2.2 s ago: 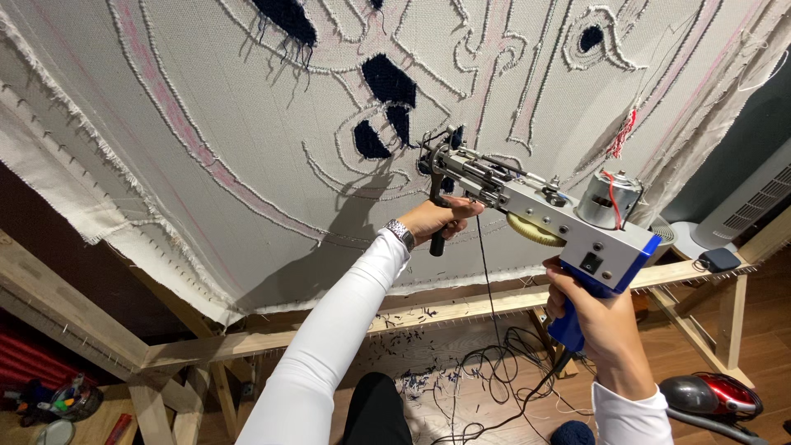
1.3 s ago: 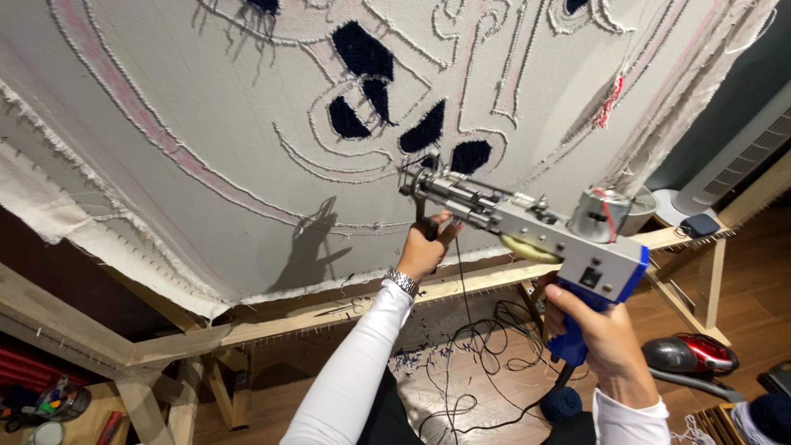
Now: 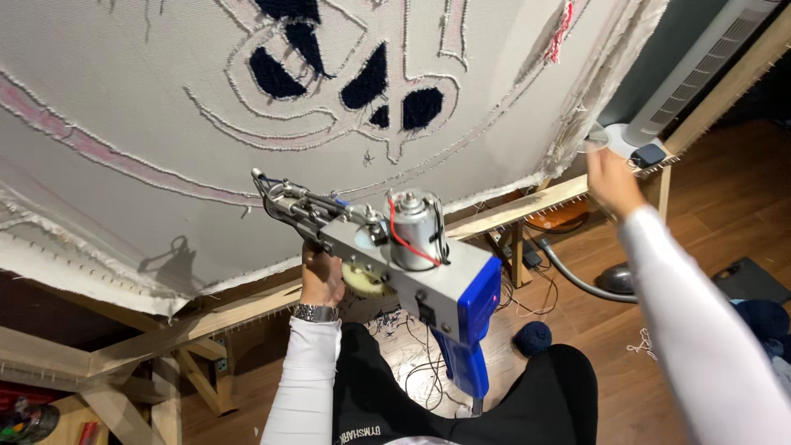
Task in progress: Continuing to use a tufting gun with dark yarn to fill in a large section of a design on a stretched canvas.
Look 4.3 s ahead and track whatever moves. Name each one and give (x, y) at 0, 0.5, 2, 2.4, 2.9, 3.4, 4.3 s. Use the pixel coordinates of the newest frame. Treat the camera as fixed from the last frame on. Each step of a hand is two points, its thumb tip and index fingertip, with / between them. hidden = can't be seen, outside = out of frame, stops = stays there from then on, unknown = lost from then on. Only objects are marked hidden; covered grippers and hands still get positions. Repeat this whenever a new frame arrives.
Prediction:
blue and silver tufting gun: (383, 262) (401, 260) (489, 149) (510, 149) (500, 182) (513, 194) (509, 209)
dark yarn strand: (507, 204) hidden (385, 215) (379, 229) (393, 216) (408, 218) (395, 289)
left hand: (322, 226)/(339, 229) (348, 258)/(350, 266) (388, 163)/(373, 177) (320, 155)/(356, 147) (343, 153)/(343, 125) (369, 163)/(369, 139) (418, 222)/(417, 216)

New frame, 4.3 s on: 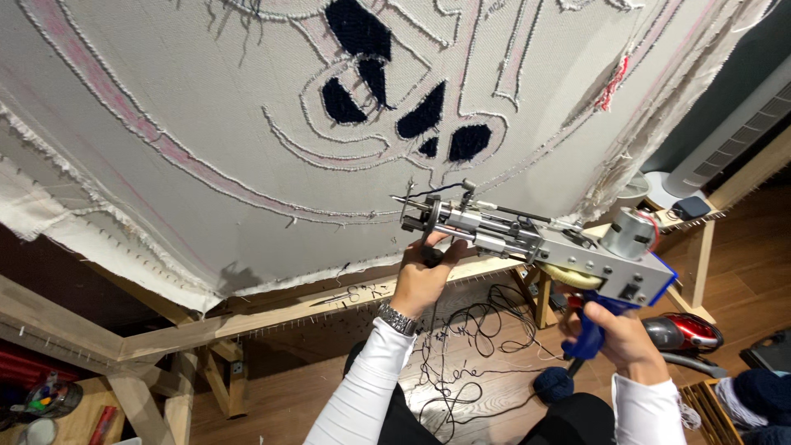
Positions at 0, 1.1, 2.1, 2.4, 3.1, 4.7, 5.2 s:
blue and silver tufting gun: (556, 250) (538, 262) (509, 242) (497, 272) (500, 291) (595, 407) (588, 402)
dark yarn strand: (434, 315) (439, 227) (405, 308) (401, 328) (422, 333) (512, 374) (508, 369)
left hand: (463, 252)/(462, 245) (470, 259)/(449, 272) (412, 262)/(420, 262) (408, 266)/(409, 288) (435, 286)/(420, 268) (513, 399)/(499, 402) unknown
right hand: (588, 314)/(568, 295) (421, 236)/(415, 236) (459, 426)/(463, 400) (561, 313)/(580, 298) (524, 314)/(528, 276) (675, 161)/(672, 157) outside

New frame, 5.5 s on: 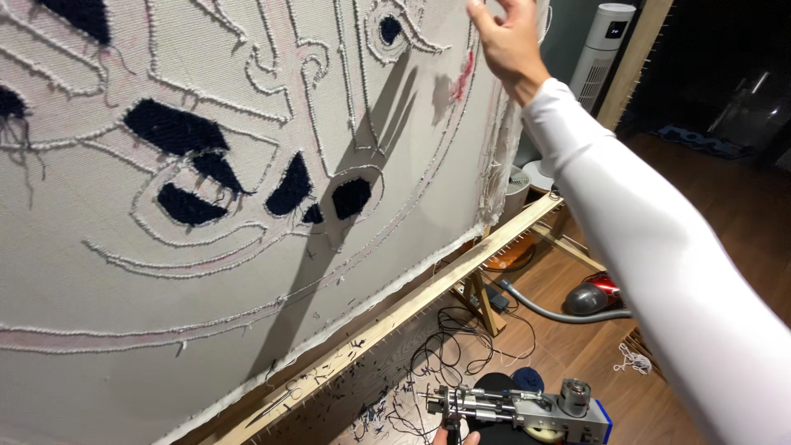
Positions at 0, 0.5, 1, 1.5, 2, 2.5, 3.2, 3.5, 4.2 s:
blue and silver tufting gun: (534, 417) (525, 414) (514, 423) stops
wire threader with red and white tassel: (465, 74) (463, 256) (444, 334) (417, 368) (441, 383) (433, 390) (434, 400) (434, 394) (447, 389)
dark yarn strand: (454, 413) (448, 409) (426, 444) (426, 444) (426, 444) (426, 444) (426, 444) (426, 444) (430, 427)
right hand: (467, 3)/outside (458, 262)/(459, 248) (448, 344)/(446, 338) (419, 379)/(412, 373) (453, 409)/(458, 406) (447, 407)/(448, 406) (447, 421)/(444, 411) (446, 416)/(448, 413) (473, 394)/(458, 403)

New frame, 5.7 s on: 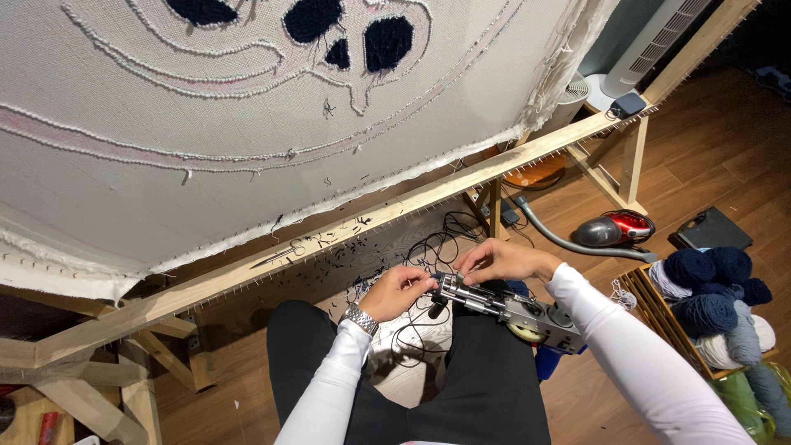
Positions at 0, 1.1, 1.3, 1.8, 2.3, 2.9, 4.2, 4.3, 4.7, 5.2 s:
wire threader with red and white tassel: (451, 272) (426, 278) (432, 259) (432, 264) (429, 264) (422, 277) (435, 262) stops
dark yarn strand: (433, 284) (414, 311) (412, 317) (412, 317) (411, 312) (411, 306) (423, 266) (422, 266) (428, 258) (427, 267)
left hand: (433, 288)/(433, 296) (423, 284)/(426, 284) (394, 281)/(407, 285) (415, 286)/(424, 285) (416, 287)/(421, 279) (422, 290)/(421, 272) (434, 273)/(436, 268) (435, 272)/(436, 268) (432, 274)/(437, 261) (438, 279)/(435, 269)
right hand: (468, 289)/(459, 282) (428, 285)/(428, 284) (440, 266)/(439, 268) (441, 269)/(441, 271) (441, 273)/(435, 269) (424, 278)/(425, 276) (443, 270)/(433, 268) (439, 273)/(431, 269) stops

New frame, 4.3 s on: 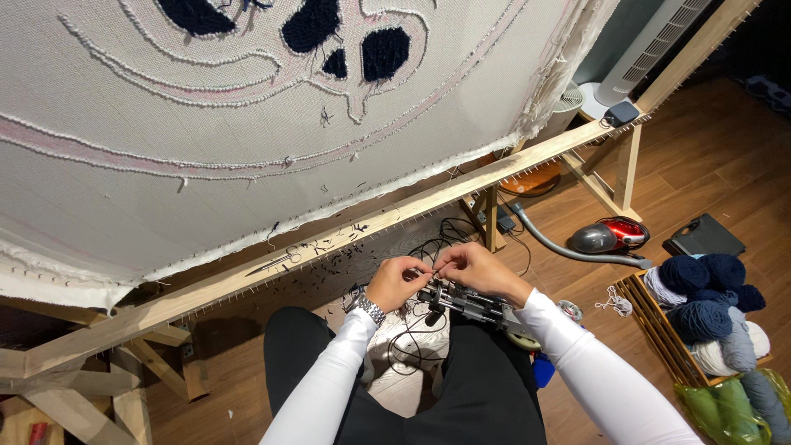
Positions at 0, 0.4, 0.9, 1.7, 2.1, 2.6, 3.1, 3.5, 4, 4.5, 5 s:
wire threader with red and white tassel: (434, 269) (433, 266) (433, 272) (433, 269) (432, 272) (429, 273) (427, 279) (426, 281) (422, 283) (428, 281) (429, 284)
dark yarn strand: (421, 274) (427, 266) (426, 275) (427, 278) (425, 280) (414, 296) (421, 311) (420, 313) (412, 302) (420, 286) (416, 286)
left hand: (434, 280)/(435, 276) (431, 281)/(436, 269) (437, 287)/(434, 277) (437, 290)/(436, 274) (434, 285)/(434, 282) (407, 295)/(409, 299) (418, 331)/(418, 333) (418, 338)/(417, 340) (408, 304)/(411, 298) (417, 294)/(423, 285) (416, 293)/(419, 286)

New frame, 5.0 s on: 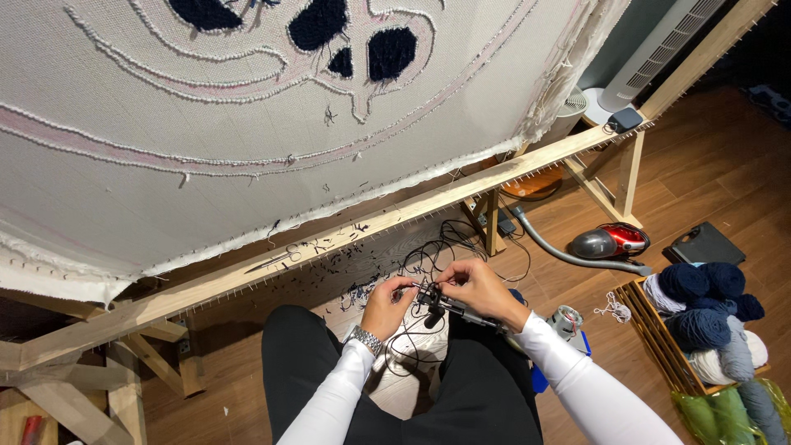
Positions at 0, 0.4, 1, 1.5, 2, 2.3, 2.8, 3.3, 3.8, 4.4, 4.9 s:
blue and silver tufting gun: (497, 324) (497, 324) (497, 324) (497, 324) (497, 324) (497, 324) (497, 324) (497, 324) (494, 316) (510, 320) (475, 232)
wire threader with red and white tassel: (429, 286) (429, 283) (427, 284) (426, 274) (431, 268) (425, 258) (388, 273) (393, 200) (396, 180) stops
dark yarn strand: (417, 288) (416, 286) (418, 287) (395, 295) (361, 291) (386, 304) (386, 304) (386, 304) (386, 304) (386, 304) (404, 287)
left hand: (415, 294)/(419, 287) (415, 296)/(417, 282) (416, 295)/(416, 285) (376, 299)/(380, 297) (306, 292)/(309, 291) (320, 281)/(319, 277) (389, 249)/(388, 243) (405, 277)/(399, 265) (443, 333)/(427, 309) (451, 315)/(450, 320) (411, 247)/(406, 256)
right hand: (439, 296)/(435, 290) (437, 292)/(431, 288) (432, 291)/(428, 287) (433, 290)/(427, 283) (436, 284)/(434, 284) (428, 276)/(429, 268) (392, 226)/(387, 221) (420, 141)/(420, 134) (408, 139)/(414, 126) (456, 197)/(456, 196) (520, 189)/(505, 221)

